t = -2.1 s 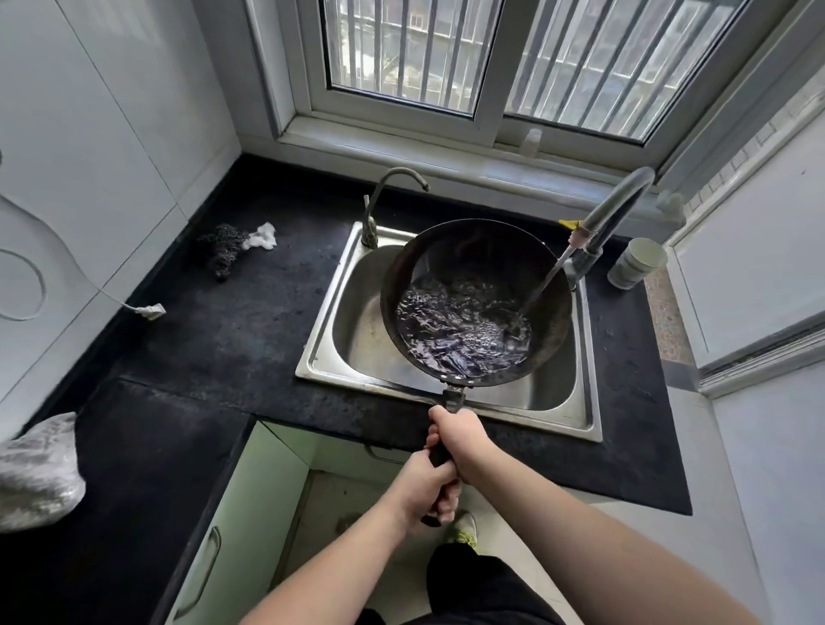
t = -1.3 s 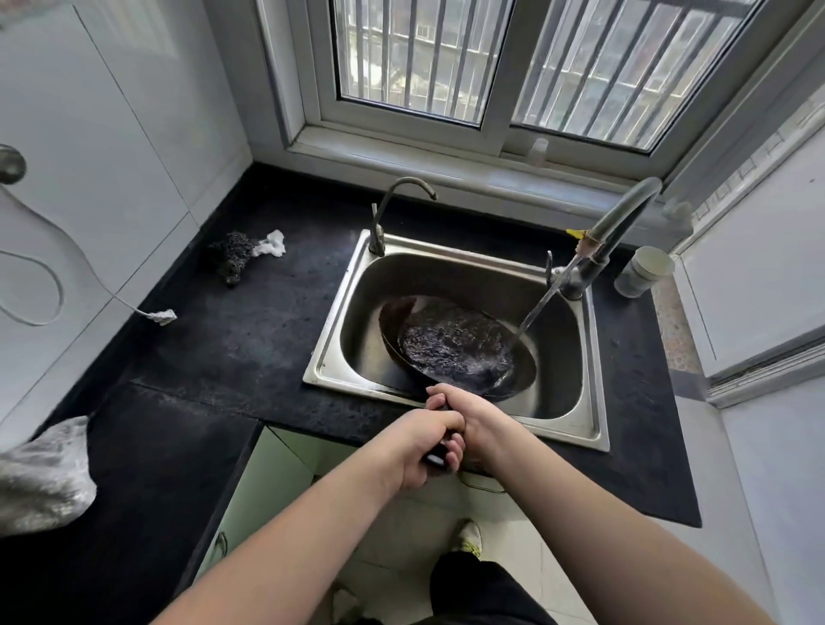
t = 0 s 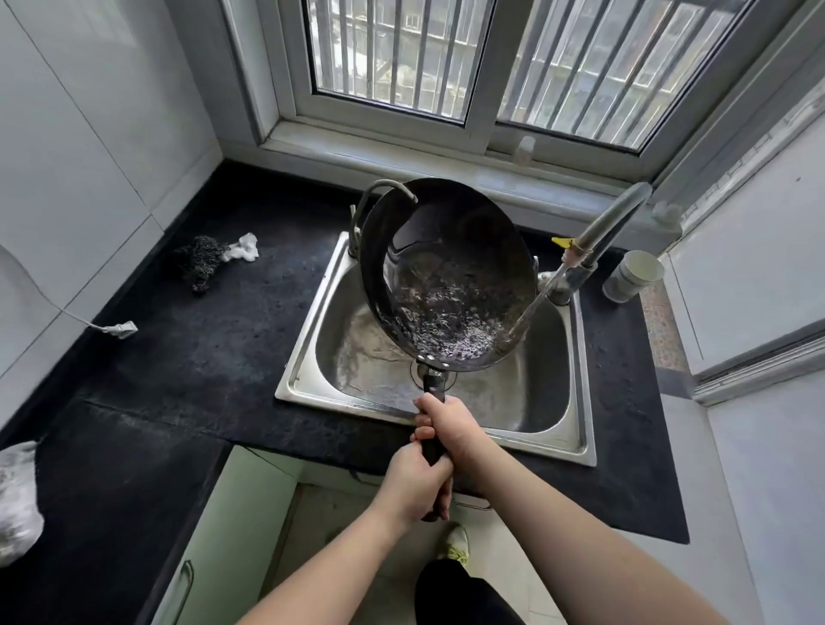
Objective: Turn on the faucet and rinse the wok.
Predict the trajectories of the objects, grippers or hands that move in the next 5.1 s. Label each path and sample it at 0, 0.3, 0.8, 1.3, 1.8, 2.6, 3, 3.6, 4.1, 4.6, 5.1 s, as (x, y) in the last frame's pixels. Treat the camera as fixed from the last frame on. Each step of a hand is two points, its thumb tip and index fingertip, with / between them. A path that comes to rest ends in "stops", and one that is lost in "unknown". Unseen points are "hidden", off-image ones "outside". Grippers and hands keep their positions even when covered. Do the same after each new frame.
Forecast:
black wok with long handle: (447, 274) (449, 267) (460, 243) (482, 229) (491, 232) (494, 219) (488, 233) (461, 275) (441, 345) (469, 378) (520, 371)
left hand: (447, 458)/(444, 480) (461, 454)/(460, 473) (474, 435)/(473, 449) (490, 420)/(490, 426) (507, 419)/(509, 424) (504, 406)/(503, 418) (494, 416)/(493, 429) (466, 456)/(460, 474) (430, 498)/(428, 513) (444, 492)/(433, 496) (474, 456)/(463, 468)
right hand: (415, 406)/(422, 408) (429, 405)/(441, 404) (443, 384)/(452, 383) (460, 370)/(466, 378) (477, 367)/(480, 381) (476, 353)/(483, 369) (465, 363)/(471, 379) (431, 401)/(442, 406) (403, 438)/(415, 445) (423, 441)/(427, 452) (445, 420)/(447, 434)

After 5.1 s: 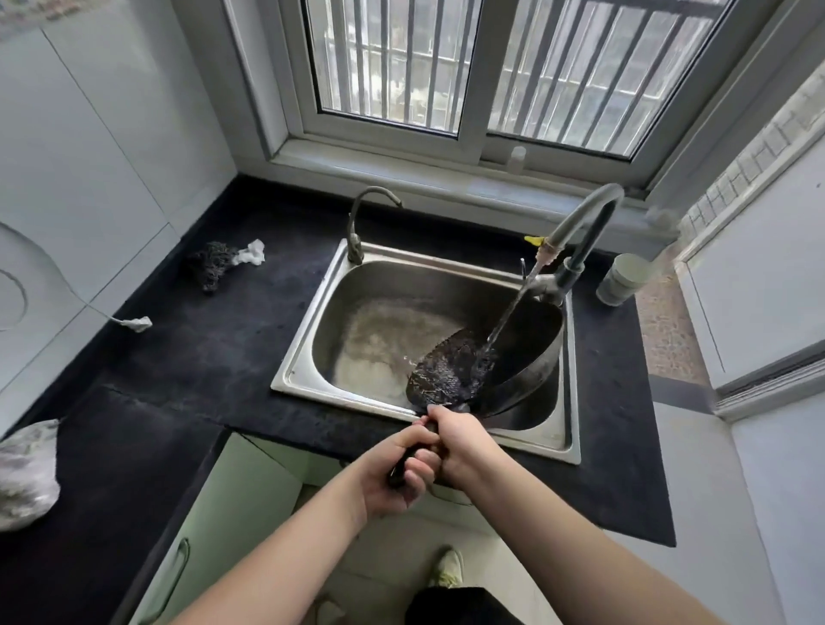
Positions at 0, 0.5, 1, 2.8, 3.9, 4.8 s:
black wok with long handle: (490, 361) (463, 353) (450, 333) (500, 335) (515, 337) (495, 340)
left hand: (441, 439)/(427, 448) (448, 426)/(445, 418) (424, 427)/(424, 388) (468, 309)/(456, 298) (475, 269)/(474, 285) (459, 259)/(459, 280)
right hand: (424, 409)/(421, 421) (421, 392)/(429, 403) (403, 372)/(423, 401) (443, 297)/(420, 308) (594, 382)/(581, 393) (559, 338)/(547, 338)

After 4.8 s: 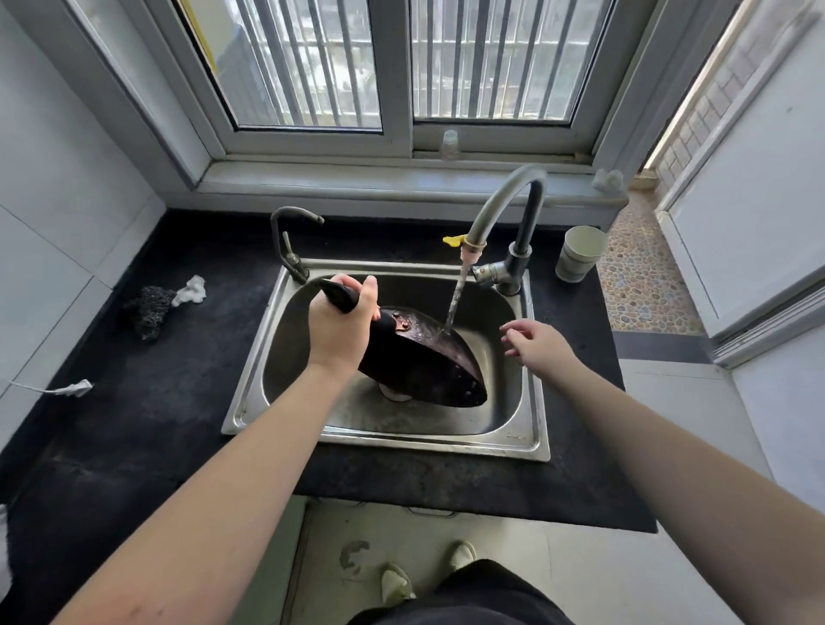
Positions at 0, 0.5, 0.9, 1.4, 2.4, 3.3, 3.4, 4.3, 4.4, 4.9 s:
black wok with long handle: (420, 358) (421, 357) (438, 346) (437, 346) (458, 345) (454, 343) (458, 344) (467, 341) (467, 340) (460, 331)
left hand: (369, 277)/(369, 301) (372, 285)/(370, 306) (363, 297)/(367, 317) (347, 341)/(351, 353) (390, 308)/(391, 321) (381, 294)/(383, 306) (381, 295)/(384, 305) (395, 259)/(384, 271) (388, 251)/(379, 261) (400, 228)/(401, 245)
right hand: (510, 333)/(498, 334) (493, 288)/(489, 285) (458, 260)/(459, 253) (460, 253)/(459, 258) (458, 254)/(462, 265) stops

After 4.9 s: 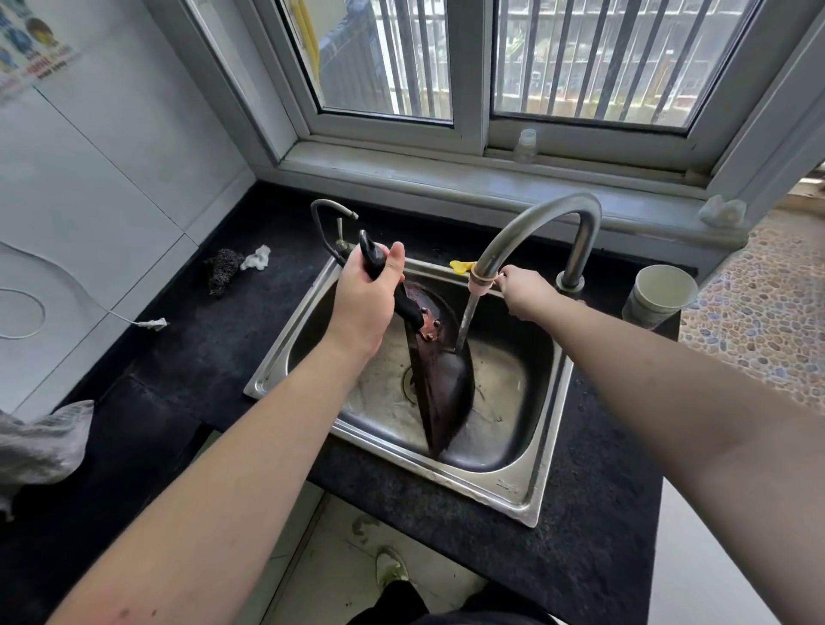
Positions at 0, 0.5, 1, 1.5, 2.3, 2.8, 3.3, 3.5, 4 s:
black wok with long handle: (440, 369) (397, 343) (413, 374) (421, 383) (424, 368) (391, 360) (365, 358) (368, 359) (392, 362)
left hand: (398, 246)/(395, 265) (394, 223)/(381, 258) (426, 265)/(404, 292) (435, 265)/(416, 280) (422, 234)/(404, 255) (382, 226)/(362, 245) (334, 227)/(316, 243) (340, 228)/(322, 244) (401, 231)/(380, 247)
right hand: (499, 276)/(502, 285) (505, 279)/(504, 286) (510, 282)/(504, 279) (509, 282)/(506, 281) (508, 281)/(504, 279) (514, 296)/(509, 287) (515, 302)/(517, 293) (507, 303)/(510, 290) (510, 297)/(501, 282)

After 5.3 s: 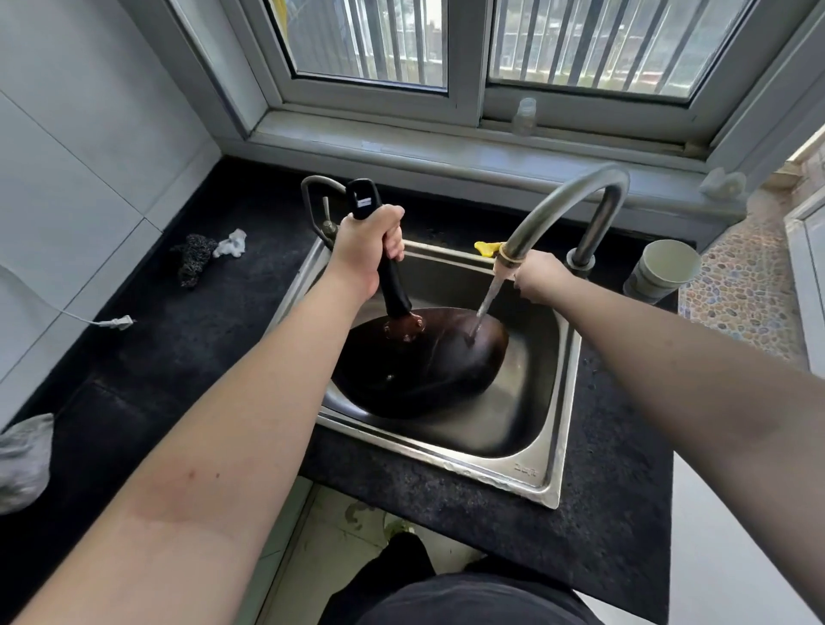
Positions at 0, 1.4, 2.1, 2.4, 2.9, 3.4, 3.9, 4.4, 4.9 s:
black wok with long handle: (418, 361) (439, 391) (450, 426) (441, 420) (412, 432) (416, 418) (409, 430) (412, 421) (426, 420)
left hand: (400, 218)/(382, 236) (455, 261)/(434, 279) (515, 431)/(501, 444) (459, 494)/(445, 487) (412, 588)/(404, 567) (363, 472)/(382, 505) (428, 471)/(375, 516) (450, 529)/(461, 549) (469, 553)/(480, 573)
right hand: (517, 268)/(514, 275) (545, 314)/(533, 315) (454, 418)/(439, 441) (423, 428)/(391, 451) (396, 460)/(381, 483) (406, 478)/(401, 498) (386, 494)/(384, 515) (401, 550)/(400, 565) (413, 576)/(422, 597)

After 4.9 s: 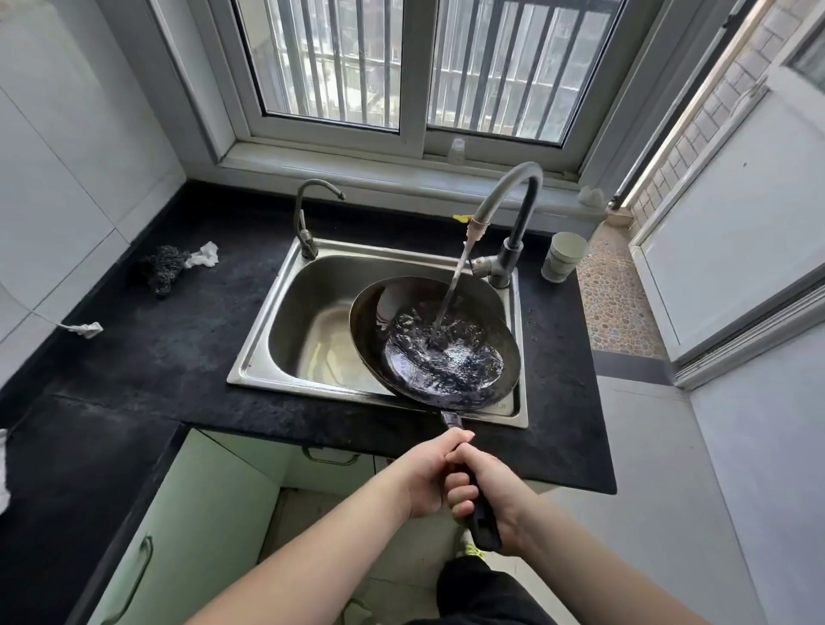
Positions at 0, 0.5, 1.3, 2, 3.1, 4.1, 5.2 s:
black wok with long handle: (434, 344) (423, 347) (405, 352) (427, 347) (394, 309) (377, 295) (377, 353)
left hand: (481, 437)/(487, 463) (470, 409)/(467, 438) (456, 433)/(448, 448) (461, 398)/(450, 409) (439, 354)/(458, 377) (414, 343)/(417, 357) (435, 393)/(428, 407)
right hand: (444, 459)/(457, 463) (431, 444)/(433, 444) (428, 487)/(439, 480) (429, 431)/(433, 420) unknown

